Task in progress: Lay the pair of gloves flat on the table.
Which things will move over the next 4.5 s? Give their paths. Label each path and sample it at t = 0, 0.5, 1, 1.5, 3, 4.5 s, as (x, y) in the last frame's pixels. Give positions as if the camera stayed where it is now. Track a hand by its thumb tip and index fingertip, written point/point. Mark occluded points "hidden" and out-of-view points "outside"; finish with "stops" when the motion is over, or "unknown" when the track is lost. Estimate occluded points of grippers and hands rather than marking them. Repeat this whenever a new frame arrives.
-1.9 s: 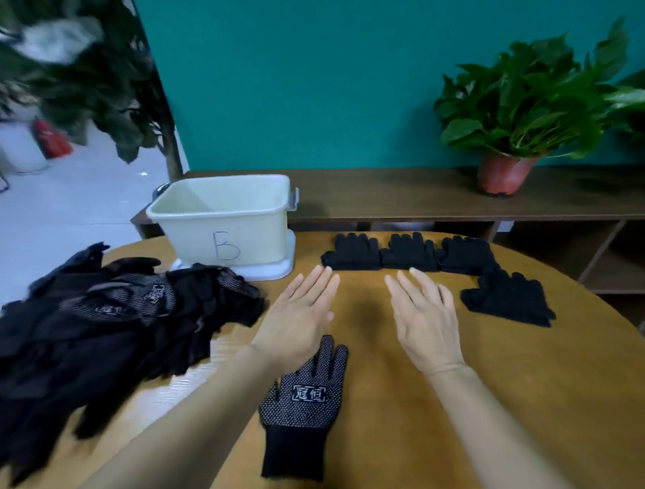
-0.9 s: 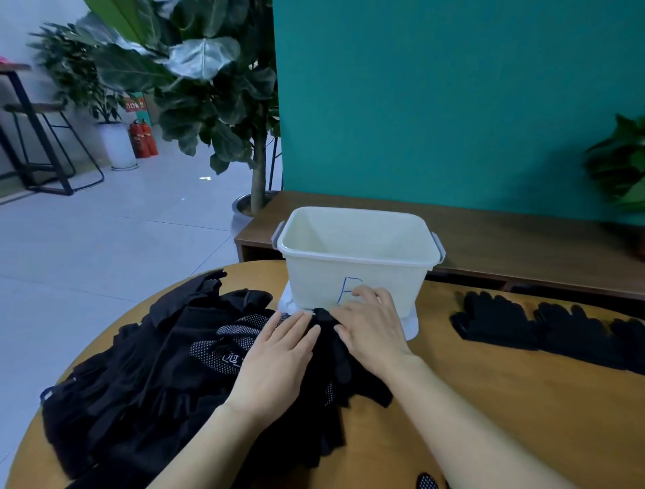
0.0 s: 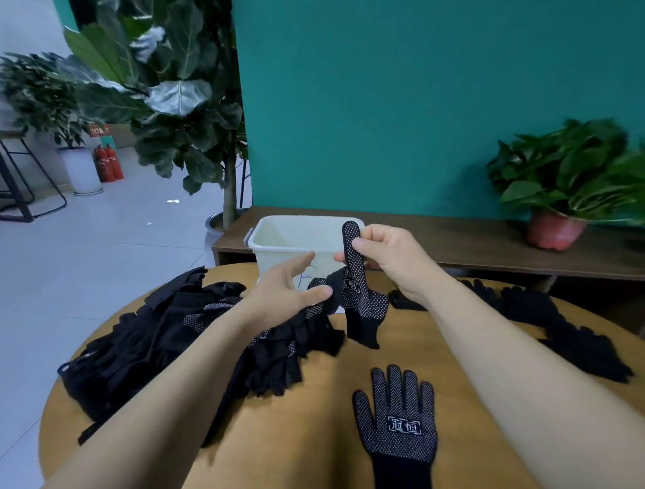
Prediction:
black dotted work glove: (359, 294) (372, 317) (379, 311) (431, 340) (402, 340) (401, 433)
left hand: (332, 288)/(311, 249) (375, 286)/(360, 291) (368, 277)/(356, 291) (427, 326)/(412, 294) (397, 323)/(386, 329) (367, 470)/(386, 459)
right hand: (351, 243)/(349, 248) (393, 286)/(388, 269) (403, 334)/(410, 340) (420, 298)/(416, 300) (418, 323)/(435, 335) (434, 467)/(420, 462)

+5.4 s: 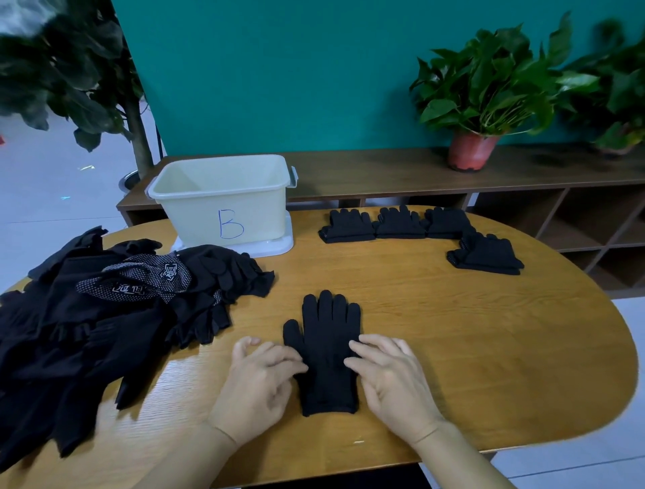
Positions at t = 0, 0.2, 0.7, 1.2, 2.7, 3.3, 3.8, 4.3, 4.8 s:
black dotted work glove: hidden hidden hidden hidden (328, 335) (344, 314) (372, 287) (369, 275) (374, 282)
black dotted work glove: (328, 353) (328, 355) (327, 360) (327, 352) (328, 324) (344, 305) (370, 278) (370, 270) (373, 278)
left hand: (286, 374)/(308, 370) (301, 332)/(316, 310) (322, 333)/(310, 302) (318, 401)/(299, 347) (302, 334)/(296, 309) (353, 334)/(349, 298) (376, 300)/(374, 273) (318, 313)/(310, 276) (144, 318)/(139, 290)
right hand: (363, 373)/(346, 366) (356, 328)/(346, 308) (327, 326)/(337, 294) (339, 358)/(351, 318) (354, 335)/(353, 317) (357, 331)/(355, 297) (387, 292)/(381, 269) (352, 286)/(344, 265) (190, 284)/(191, 267)

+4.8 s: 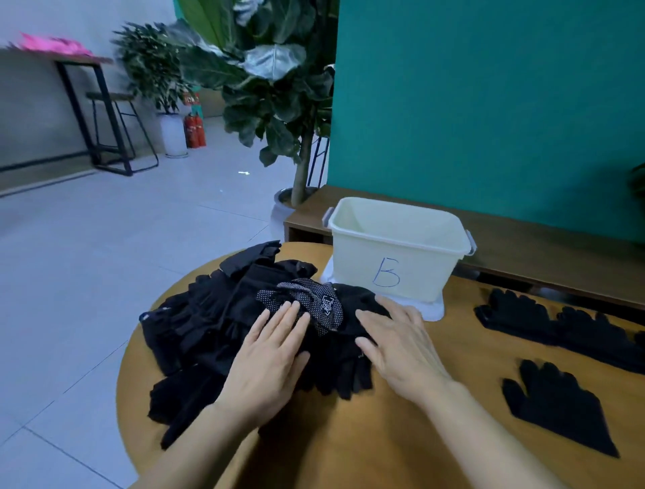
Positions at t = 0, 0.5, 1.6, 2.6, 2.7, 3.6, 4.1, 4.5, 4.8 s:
black dotted work glove: (353, 313) (338, 304) (431, 327) (523, 421) (530, 397) outside outside outside outside
left hand: (305, 350)/(305, 318) (287, 329)/(289, 304) (403, 303)/(405, 298) (512, 363)/(502, 372) (512, 354)/(503, 369) outside outside/(489, 439) outside/(446, 457) outside/(446, 441)
right hand: (357, 333)/(355, 312) (322, 330)/(331, 327) (464, 298)/(462, 304) (551, 364)/(558, 381) (545, 360)/(568, 387) outside outside/(533, 448) outside/(503, 443) outside/(513, 444)

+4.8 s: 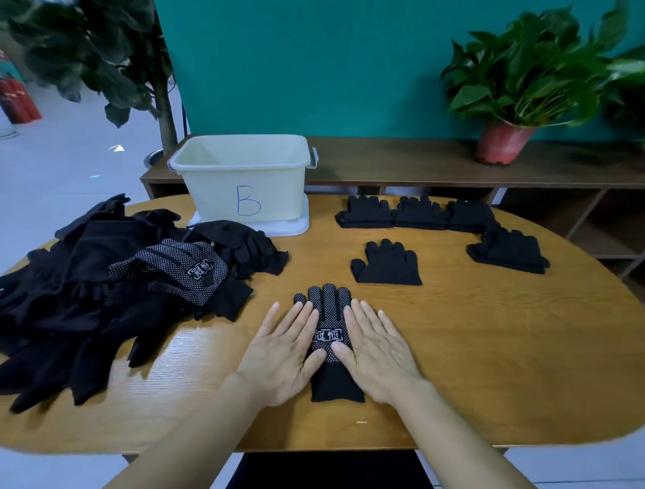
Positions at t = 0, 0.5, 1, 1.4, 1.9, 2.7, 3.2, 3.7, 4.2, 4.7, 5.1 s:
black dotted work glove: (187, 272) (187, 272) (187, 272) (171, 259) (182, 231) (286, 249) (303, 232) (326, 228) (331, 210) (332, 259) (336, 321)
left hand: (322, 347)/(309, 318) (266, 331)/(263, 291) (236, 321)/(226, 298) (217, 299)/(225, 289) (181, 197)/(195, 197) (309, 215)/(306, 191) (299, 203)/(308, 185) (317, 221)/(315, 231) (325, 217)/(304, 230) (324, 281)/(332, 273) (308, 368)/(323, 341)
right hand: (340, 340)/(348, 298) (299, 307)/(309, 265) (252, 320)/(246, 282) (242, 305)/(231, 287) (221, 196)/(225, 205) (281, 190)/(281, 197) (311, 189)/(310, 208) (343, 210)/(348, 227) (343, 204)/(346, 218) (351, 268)/(366, 277) (363, 370)/(350, 349)

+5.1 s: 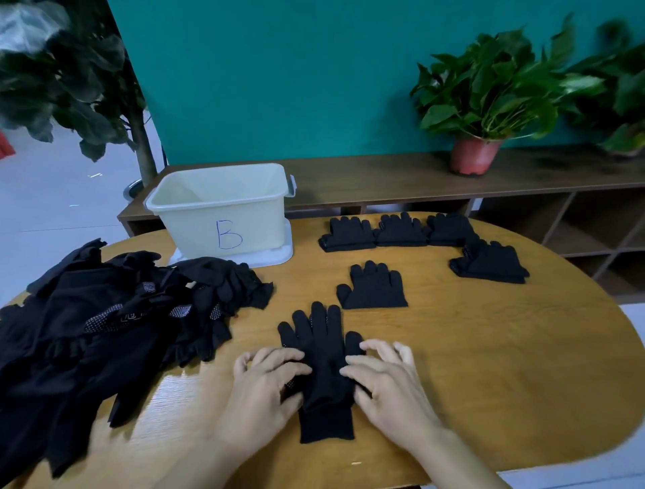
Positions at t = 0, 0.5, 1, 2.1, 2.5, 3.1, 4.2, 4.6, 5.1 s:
black dotted work glove: (328, 425) (328, 425) hidden hidden hidden hidden (312, 353) stops
black dotted work glove: (322, 361) (322, 367) (323, 371) (326, 378) (318, 376) (318, 378) (311, 346) stops
left hand: (300, 406)/(313, 377) (298, 414)/(307, 391) (308, 425)/(315, 402) (305, 352)/(317, 330) (325, 371)/(301, 325) (307, 421)/(294, 372) (300, 355)/(291, 325) (294, 353)/(281, 324) (313, 374)/(301, 339)
right hand: (356, 404)/(341, 383) (348, 433)/(335, 411) (352, 431)/(336, 409) (344, 357)/(333, 334) (322, 366)/(325, 321) (340, 394)/(338, 345) (326, 348)/(325, 327) (330, 348)/(334, 325) (311, 375)/(315, 326)

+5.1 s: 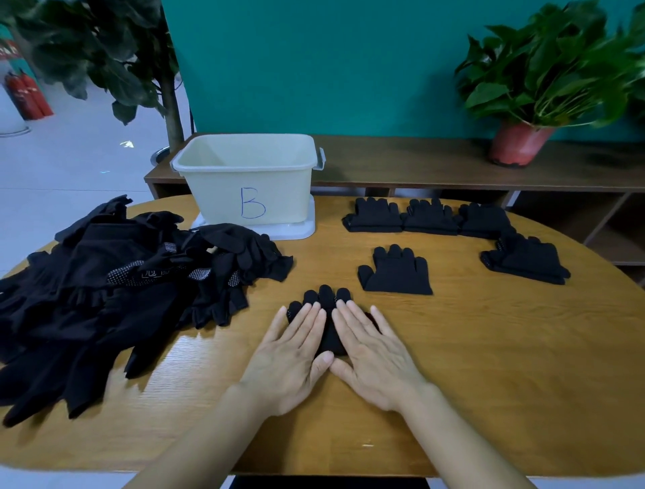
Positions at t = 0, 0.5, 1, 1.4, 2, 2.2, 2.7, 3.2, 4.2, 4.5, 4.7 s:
black dotted work glove: (329, 331) (331, 326) (334, 326) (352, 300) (415, 225) (414, 214) (402, 257) (399, 272) (402, 268) (428, 258) (440, 252)
black dotted work glove: (328, 319) (327, 316) (333, 320) (352, 297) (415, 223) (414, 213) (402, 255) (398, 266) (403, 259) (429, 250) (440, 245)
left hand: (329, 351)/(318, 316) (330, 360)/(326, 325) (304, 343)/(320, 314) (312, 303)/(332, 283) (376, 247)/(394, 220) (380, 235)/(396, 208) (372, 271)/(389, 251) (380, 285)/(380, 273) (403, 285)/(399, 256) (431, 275)/(428, 248) (441, 264)/(441, 242)
right hand: (326, 352)/(335, 303) (341, 341)/(342, 343) (356, 348)/(350, 310) (380, 318)/(371, 291) (436, 246)/(427, 218) (436, 230)/(428, 208) (420, 285)/(413, 250) (425, 296)/(421, 273) (409, 287)/(399, 276) (441, 270)/(429, 256) (450, 269)/(439, 258)

